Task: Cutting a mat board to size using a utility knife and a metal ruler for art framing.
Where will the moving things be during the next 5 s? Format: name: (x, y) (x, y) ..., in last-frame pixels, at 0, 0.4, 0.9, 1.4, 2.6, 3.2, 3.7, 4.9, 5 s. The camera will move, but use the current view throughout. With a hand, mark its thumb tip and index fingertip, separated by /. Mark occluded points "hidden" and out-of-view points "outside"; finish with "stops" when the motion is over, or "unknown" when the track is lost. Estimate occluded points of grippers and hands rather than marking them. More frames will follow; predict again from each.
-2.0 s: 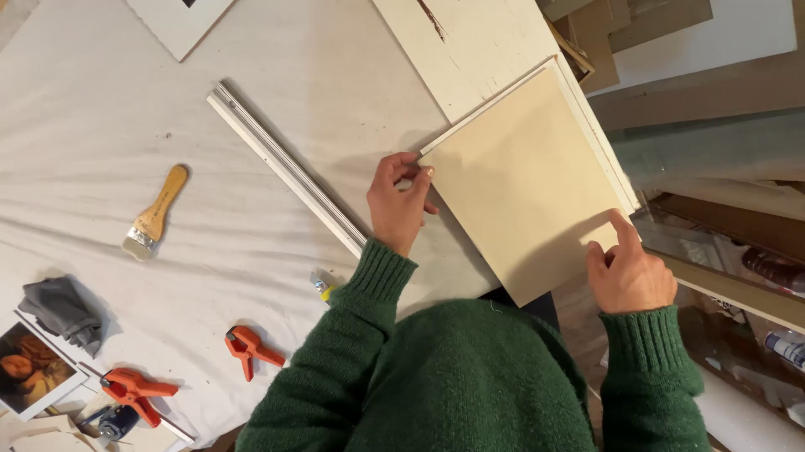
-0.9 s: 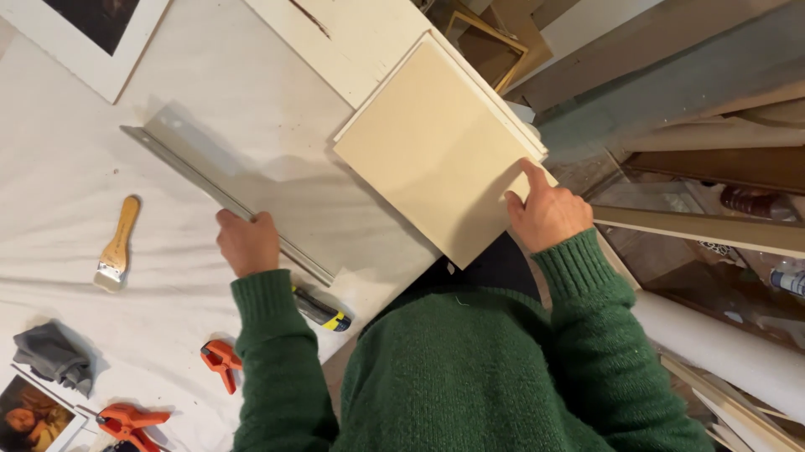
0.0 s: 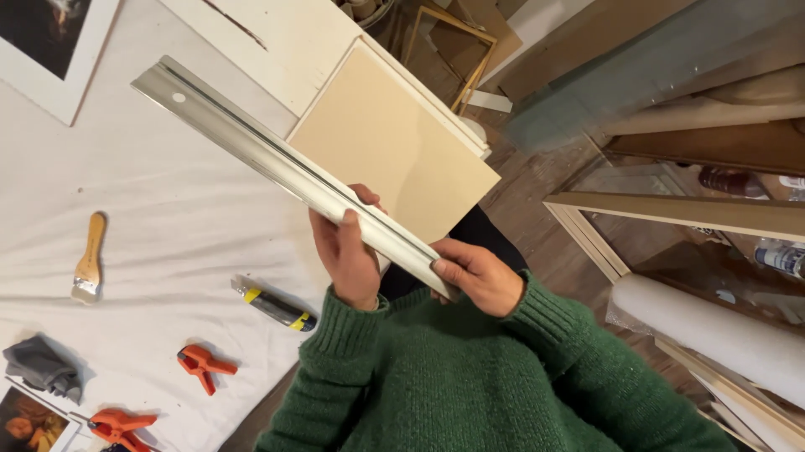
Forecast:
metal ruler: (299, 178) (343, 182) (372, 139) (386, 120) (385, 121) (385, 121) (385, 120) (381, 114) (379, 113)
yellow and black utility knife: (277, 305) (277, 305) (277, 305) (277, 305) (271, 306) (527, 191) (533, 180) (508, 184) (503, 184)
left hand: (353, 213)/(343, 186) (342, 183)/(340, 192) (355, 184)/(358, 165) (393, 198)/(381, 165) (274, 299)/(239, 297) (431, 179)/(396, 138) (411, 190)/(392, 123) (435, 186)/(389, 121) (437, 186)/(390, 121)
right hand: (435, 266)/(419, 262) (482, 227)/(437, 258) (486, 228)/(473, 214) (470, 205)/(462, 194) (456, 270)/(453, 260) (498, 225)/(505, 211) (499, 210)/(510, 201) (490, 202)/(512, 194) (495, 198)/(513, 174)

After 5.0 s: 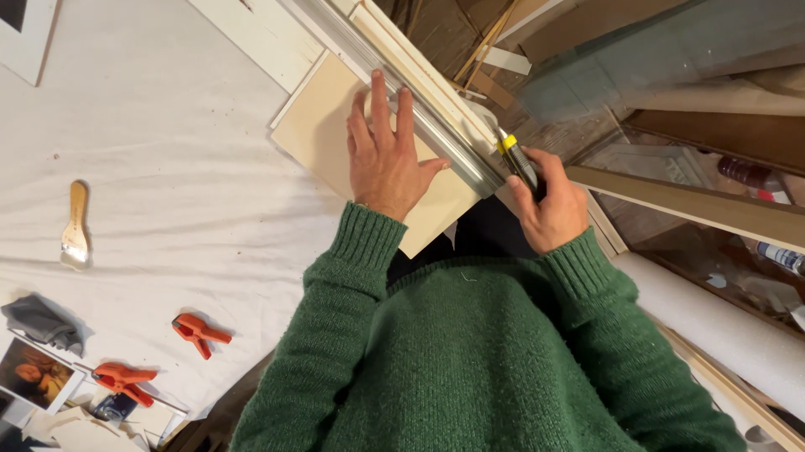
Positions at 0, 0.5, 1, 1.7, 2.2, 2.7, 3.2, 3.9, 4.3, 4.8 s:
metal ruler: (390, 85) (393, 86) (396, 86) (395, 86) (402, 96) stops
yellow and black utility knife: (519, 164) (534, 158) (535, 159) (517, 162) (530, 171) (541, 168) stops
right hand: (511, 179)/(531, 153) (504, 182)/(529, 176) (501, 186)/(527, 175) (498, 183)/(528, 162) (508, 193)/(536, 176) (511, 194)/(535, 183) stops

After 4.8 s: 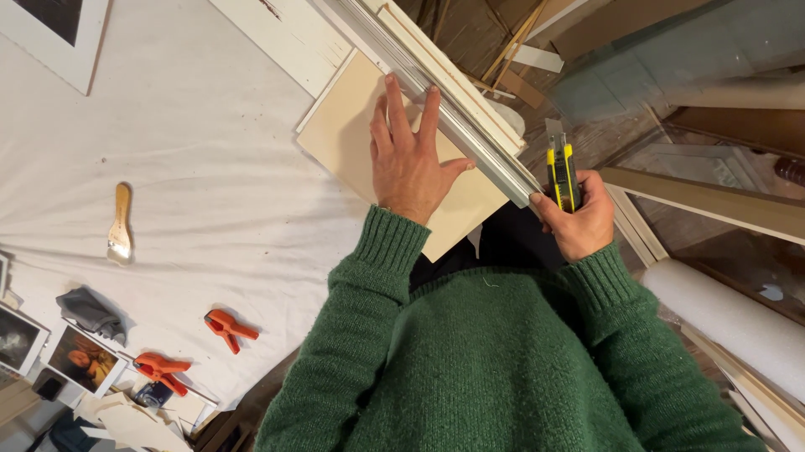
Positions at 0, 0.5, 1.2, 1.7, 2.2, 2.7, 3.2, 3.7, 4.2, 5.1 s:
metal ruler: (423, 95) (424, 96) (411, 81) (420, 94) (423, 95) stops
yellow and black utility knife: (562, 175) (550, 125) (431, 59) (434, 59) (438, 57) (498, 78) (557, 186) (553, 188) (553, 185) (546, 125)
right hand: (536, 196)/(558, 187) (559, 144)/(572, 115) (448, 85)/(446, 46) (449, 82)/(447, 51) (449, 76)/(449, 47) (509, 100)/(511, 68) (566, 208)/(568, 175) (565, 210)/(564, 175) (568, 207)/(563, 176) (552, 148)/(558, 113)

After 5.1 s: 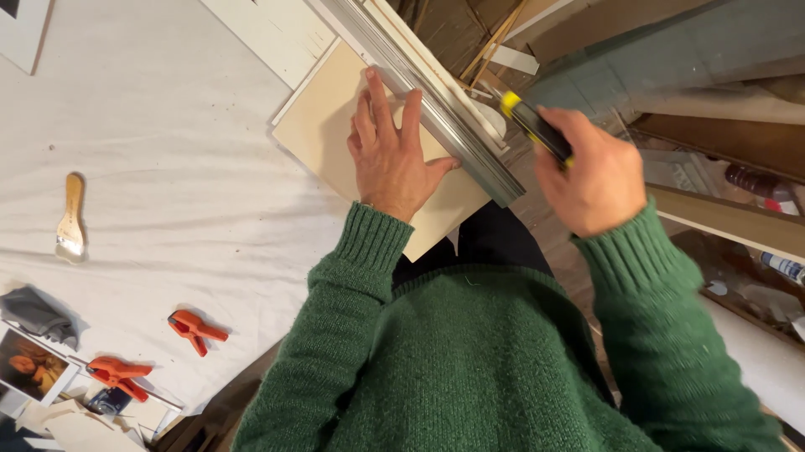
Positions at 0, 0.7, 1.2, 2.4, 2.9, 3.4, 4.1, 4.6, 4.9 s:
metal ruler: (415, 92) (404, 89) (408, 91) (412, 88) (397, 94) (391, 97) (400, 89) (395, 95) (398, 97)
yellow and black utility knife: (535, 126) (424, 59) (440, 59) (544, 182) (507, 159) (382, 58) (375, 40) (506, 189) (554, 191)
left hand: (458, 164)/(414, 92) (454, 167)/(413, 92) (454, 170)/(414, 91) (454, 162)/(409, 90) (459, 150)/(396, 104) (453, 158)/(382, 72) (463, 150)/(375, 68) (454, 144)/(362, 65) (454, 147)/(364, 67)
right hand: (539, 149)/(546, 114) (436, 81)/(435, 48) (456, 85)/(456, 50) (551, 202)/(555, 169) (513, 182)/(518, 149) (395, 76)/(377, 38) (396, 51)/(375, 22) (519, 201)/(500, 171) (569, 218)/(552, 177)

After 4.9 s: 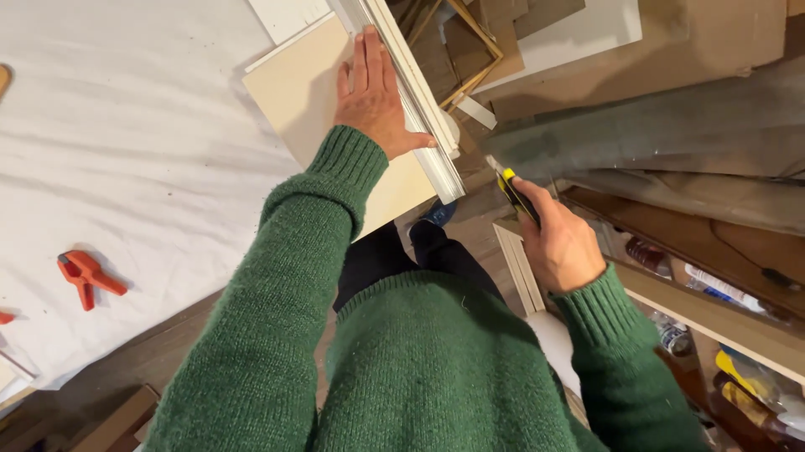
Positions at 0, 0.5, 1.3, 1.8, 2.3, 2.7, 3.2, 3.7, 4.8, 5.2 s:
yellow and black utility knife: (518, 197) (417, 57) (398, 26) (409, 57) (458, 153) (485, 197) (446, 92) (398, 11) (461, 151) (495, 199)
left hand: (436, 145)/(378, 45) (444, 153)/(392, 56) (443, 150)/(398, 53) (443, 153)/(389, 53) (440, 149)/(384, 53) (439, 150)/(382, 49) (440, 150)/(381, 50) (443, 150)/(387, 47) stops
right hand: (525, 223)/(520, 184) (427, 86)/(415, 39) (407, 50)/(395, 7) (417, 76)/(404, 38) (470, 176)/(458, 143) (493, 212)/(480, 180) (454, 112)/(442, 71) (408, 33)/outside (469, 168)/(458, 137) (502, 212)/(492, 182)

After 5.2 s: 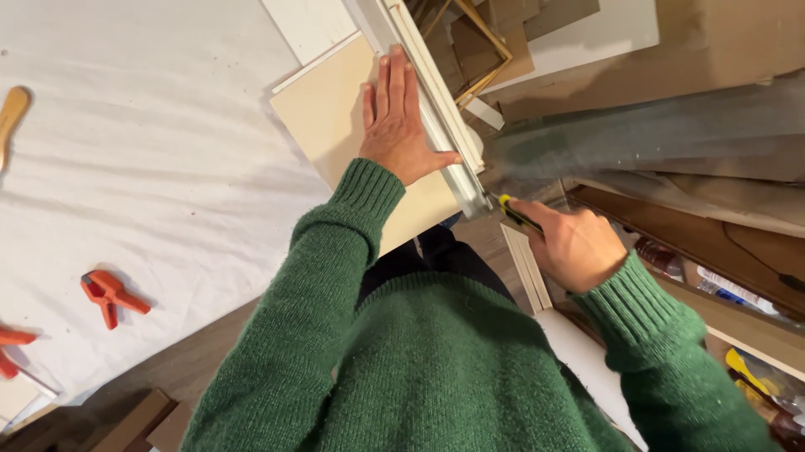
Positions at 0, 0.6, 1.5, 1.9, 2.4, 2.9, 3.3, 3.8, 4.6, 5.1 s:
yellow and black utility knife: (519, 216) (450, 61) (429, 49) (472, 135) (513, 210) (476, 102) (423, 27) (423, 38) (513, 217) (461, 76)
right hand: (528, 230)/(516, 199) (456, 82)/(446, 42) (435, 68)/(423, 33) (480, 154)/(467, 124) (520, 219)/(509, 190) (479, 116)/(471, 80) (426, 42)/(418, 8) (433, 59)/(423, 25) (525, 224)/(513, 201) (464, 91)/(454, 53)

